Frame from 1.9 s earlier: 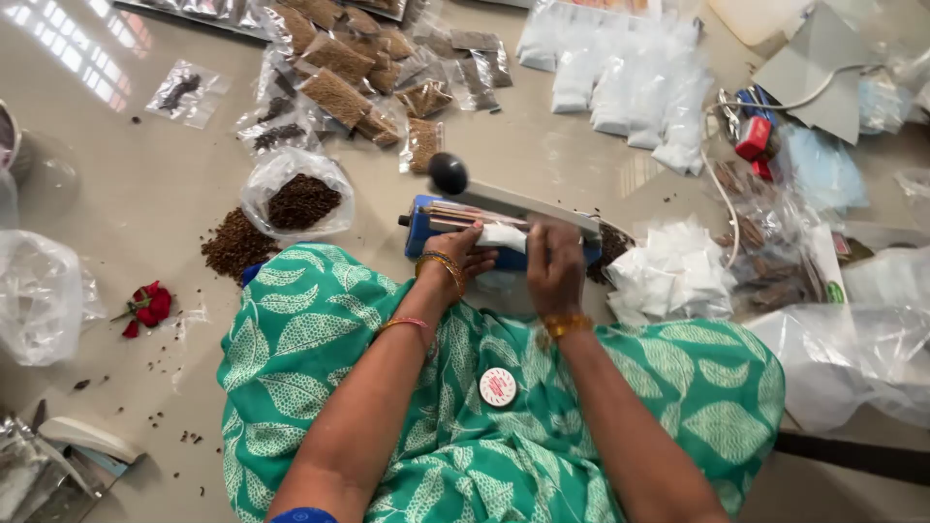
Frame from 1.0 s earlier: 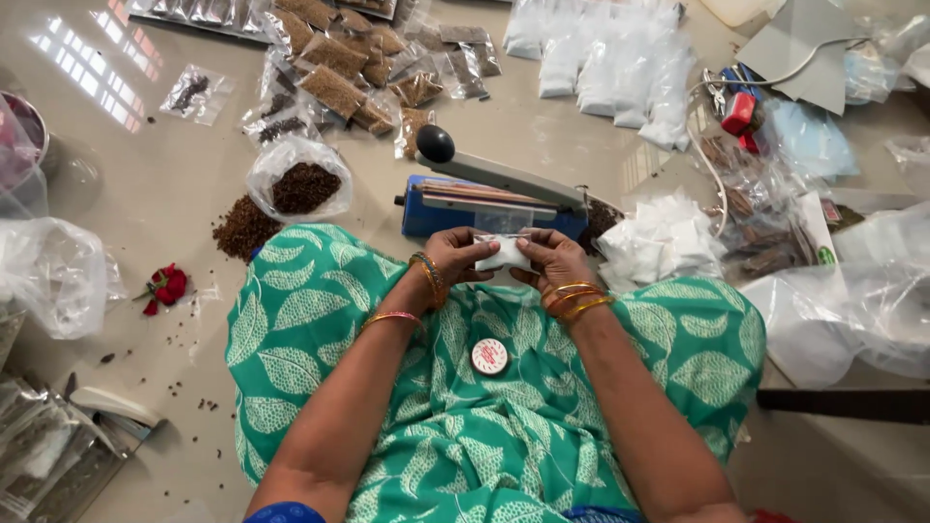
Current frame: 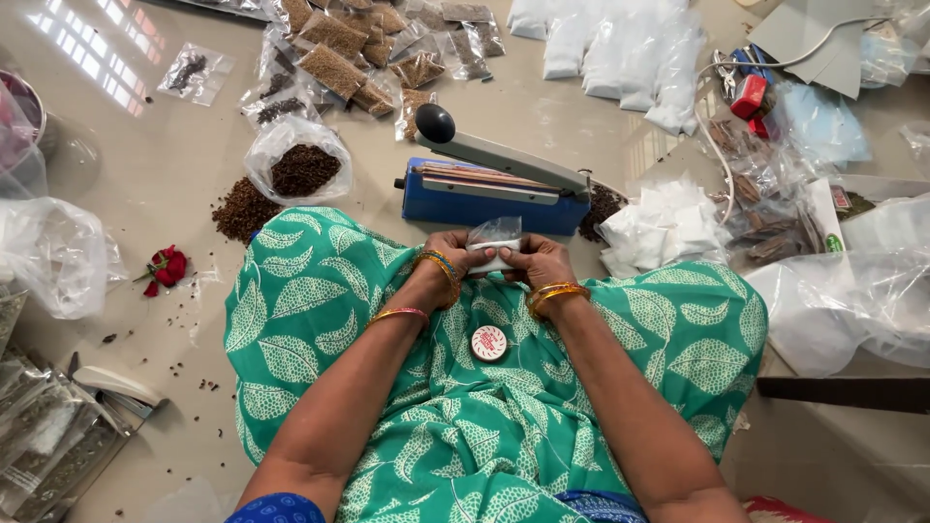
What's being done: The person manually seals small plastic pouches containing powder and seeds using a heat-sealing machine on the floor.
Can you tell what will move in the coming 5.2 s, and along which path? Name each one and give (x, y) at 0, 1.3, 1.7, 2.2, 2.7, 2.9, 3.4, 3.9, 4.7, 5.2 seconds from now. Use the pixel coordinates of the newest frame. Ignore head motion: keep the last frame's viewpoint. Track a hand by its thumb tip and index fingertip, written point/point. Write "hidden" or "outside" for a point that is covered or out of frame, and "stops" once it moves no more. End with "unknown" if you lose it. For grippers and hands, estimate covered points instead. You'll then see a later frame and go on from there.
small white powder pouch: hidden (486, 241) (486, 239) (501, 228) (500, 226) (497, 225) (485, 221) (486, 229) (476, 247) (477, 256)
left hand: (493, 250)/(490, 244) (462, 240)/(463, 227) (473, 227)/(470, 221) (485, 221)/(487, 211) (491, 221)/(486, 206) (486, 216)/(486, 212) (463, 200)/(467, 204) (471, 205)/(479, 206) (481, 214)/(485, 215) (481, 214)/(484, 213)
right hand: (502, 248)/(505, 249) (551, 243)/(549, 237) (503, 237)/(501, 229) (520, 214)/(512, 222) (519, 211)/(510, 219) (518, 211)/(508, 217) (506, 221)/(505, 223) (504, 222)/(508, 217) (490, 269)/(501, 258) (497, 250)/(487, 262)

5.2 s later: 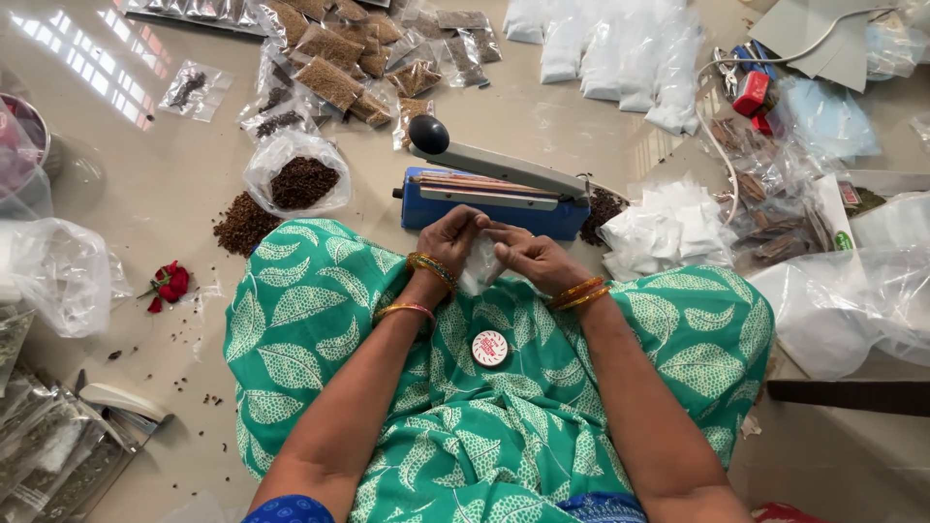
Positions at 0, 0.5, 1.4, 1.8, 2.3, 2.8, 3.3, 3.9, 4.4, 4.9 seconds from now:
small white powder pouch: (478, 263) (467, 244) (474, 275) (483, 258) (482, 233) (487, 224) (495, 217) (496, 216) (506, 229) (497, 219)
left hand: (481, 222)/(484, 220) (444, 194)/(443, 198) (449, 265)/(456, 256) (477, 244)/(467, 237) (467, 208)/(472, 211) (471, 198)/(471, 214) (482, 209)/(482, 218) (486, 209)/(486, 216) (449, 213)/(462, 214) (446, 201)/(459, 203)
right hand: (498, 258)/(487, 269) (482, 247)/(477, 251) (486, 297)/(490, 271) (497, 248)/(494, 244) (499, 212)/(502, 219) (503, 210)/(505, 219) (514, 197)/(515, 207) (501, 214)/(515, 203) (347, 147)/(363, 95) (351, 151)/(382, 145)

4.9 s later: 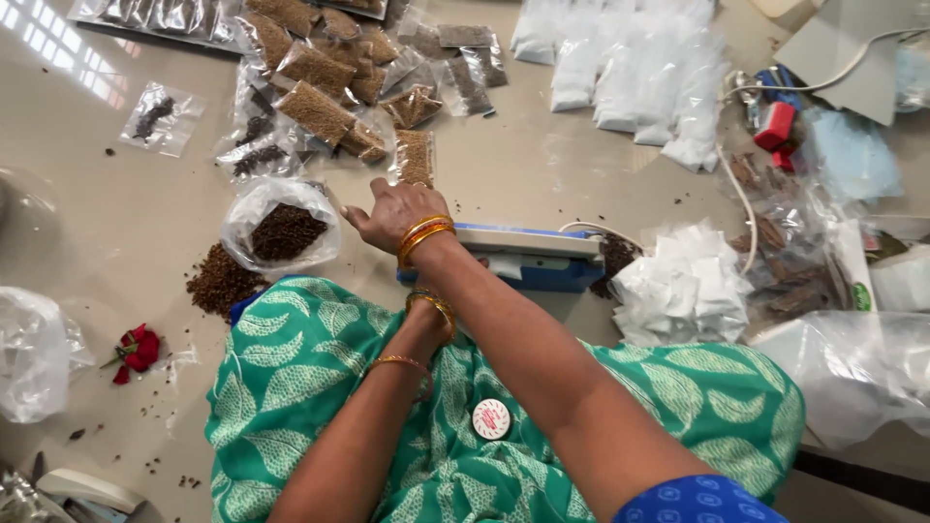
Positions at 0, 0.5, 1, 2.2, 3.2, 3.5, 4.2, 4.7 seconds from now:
small white powder pouch: (503, 266) (496, 264) (489, 263) (514, 307) hidden hidden hidden hidden
left hand: (449, 249)/(462, 249) (460, 238)/(470, 245) (470, 242)/(483, 260) (509, 307)/(505, 304) (536, 361)/(522, 298) (561, 369)/(551, 352) (525, 324)/(527, 287) (537, 314)/(534, 300)
right hand: (346, 212)/(379, 197) (386, 221)/(412, 162) (488, 288)/(508, 256) (521, 315)/(517, 315) (645, 293)/(666, 277) (787, 320)/(806, 311) (798, 320)/(741, 306) (789, 351)/(751, 338)

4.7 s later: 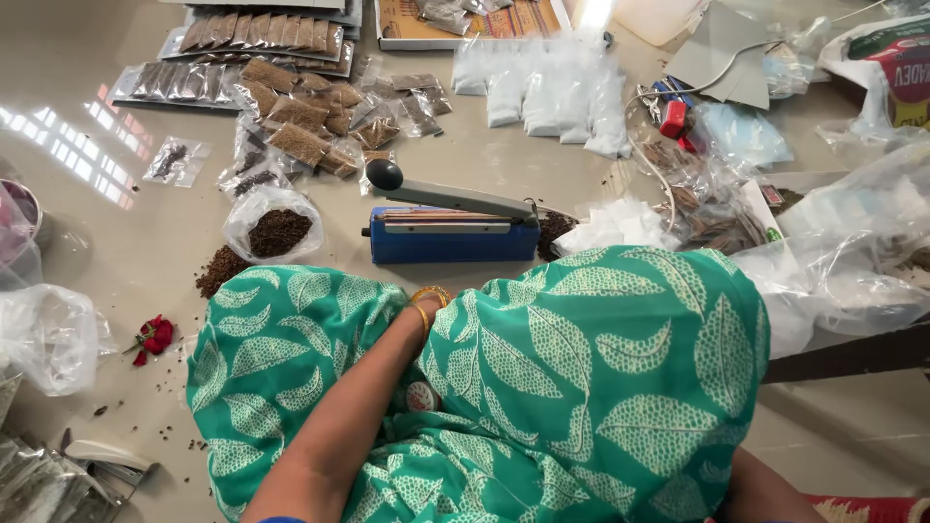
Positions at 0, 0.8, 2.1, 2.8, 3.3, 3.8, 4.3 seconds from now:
bunch of white powder pouches: (471, 68) (471, 68) (456, 70) (424, 81) (408, 280) (411, 310) (411, 310)
left hand: (495, 293)/(496, 286) (492, 332)/(496, 316) unknown
right hand: (705, 284)/(677, 282) (698, 269)/(680, 270) (454, 62)/(491, 26) (491, 109)/(487, 106) (450, 259)/(450, 254) (470, 313)/(478, 303) (466, 312)/(470, 309)

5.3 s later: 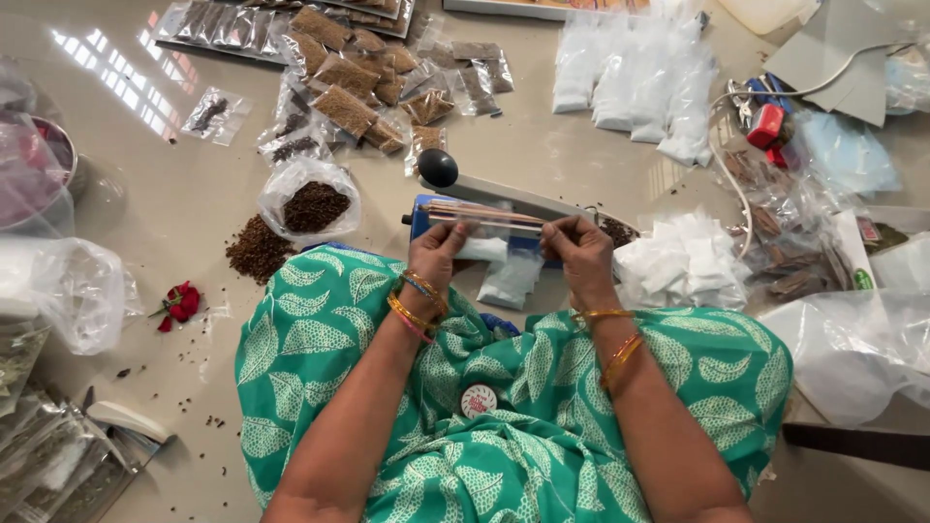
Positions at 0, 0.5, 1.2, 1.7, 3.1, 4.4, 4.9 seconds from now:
blue heat sealer with grey lever: (503, 219) (503, 219) (503, 219) (503, 219) (503, 219) (493, 236) (506, 232)
small white powder pouch: (485, 240) (491, 251) (499, 260) (495, 256) (500, 248) hidden (491, 241)
left hand: (463, 228)/(475, 227) (470, 233)/(477, 230) (492, 250)/(497, 247) (485, 241)/(487, 246) (484, 238)/(487, 246) (478, 226)/(483, 239) (478, 226)/(491, 240)
right hand: (544, 230)/(543, 234) (506, 256)/(510, 252) (516, 244)/(516, 246) (507, 246)/(513, 249) (524, 204)/(532, 208) (380, 185)/(405, 138) (494, 254)/(505, 228)

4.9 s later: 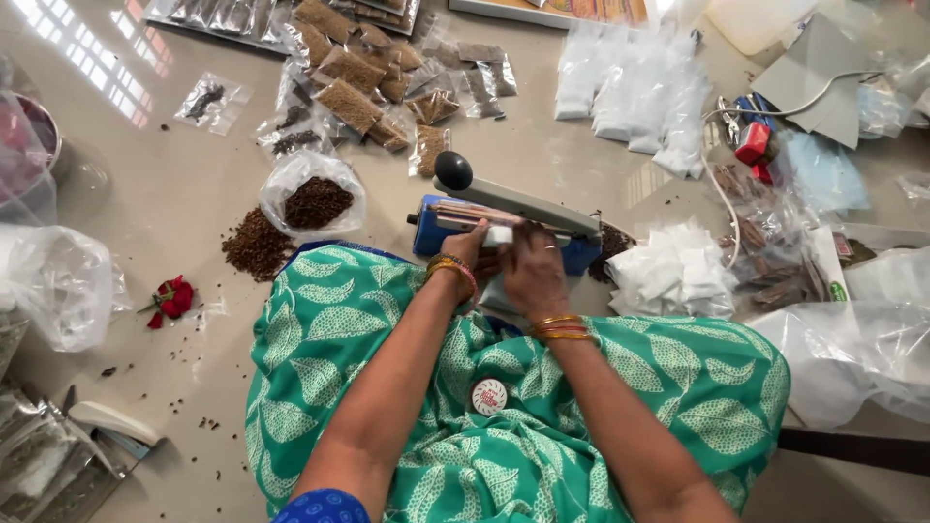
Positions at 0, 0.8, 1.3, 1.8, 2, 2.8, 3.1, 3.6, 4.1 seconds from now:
small white powder pouch: (498, 234) (528, 250) (522, 272) (526, 265) (584, 253) hidden hidden hidden hidden
small white powder pouch: hidden hidden hidden hidden (522, 277) (524, 262) (517, 262) (535, 258) (531, 249)
left hand: (485, 219)/(497, 233) (510, 257)/(514, 254) (517, 276)/(517, 278) (523, 275)/(522, 269) (517, 273)/(504, 265) (508, 252)/(503, 246) (502, 239)/(500, 226) (507, 249)/(510, 246) (509, 245)/(511, 243)
right hand: (503, 246)/(516, 222) (549, 262)/(540, 265) (540, 267)/(529, 280) (531, 277)/(530, 273) (593, 263)/(603, 256) (528, 287)/(537, 272) (540, 260)/(535, 257) (559, 252)/(560, 250) (550, 252)/(552, 251)

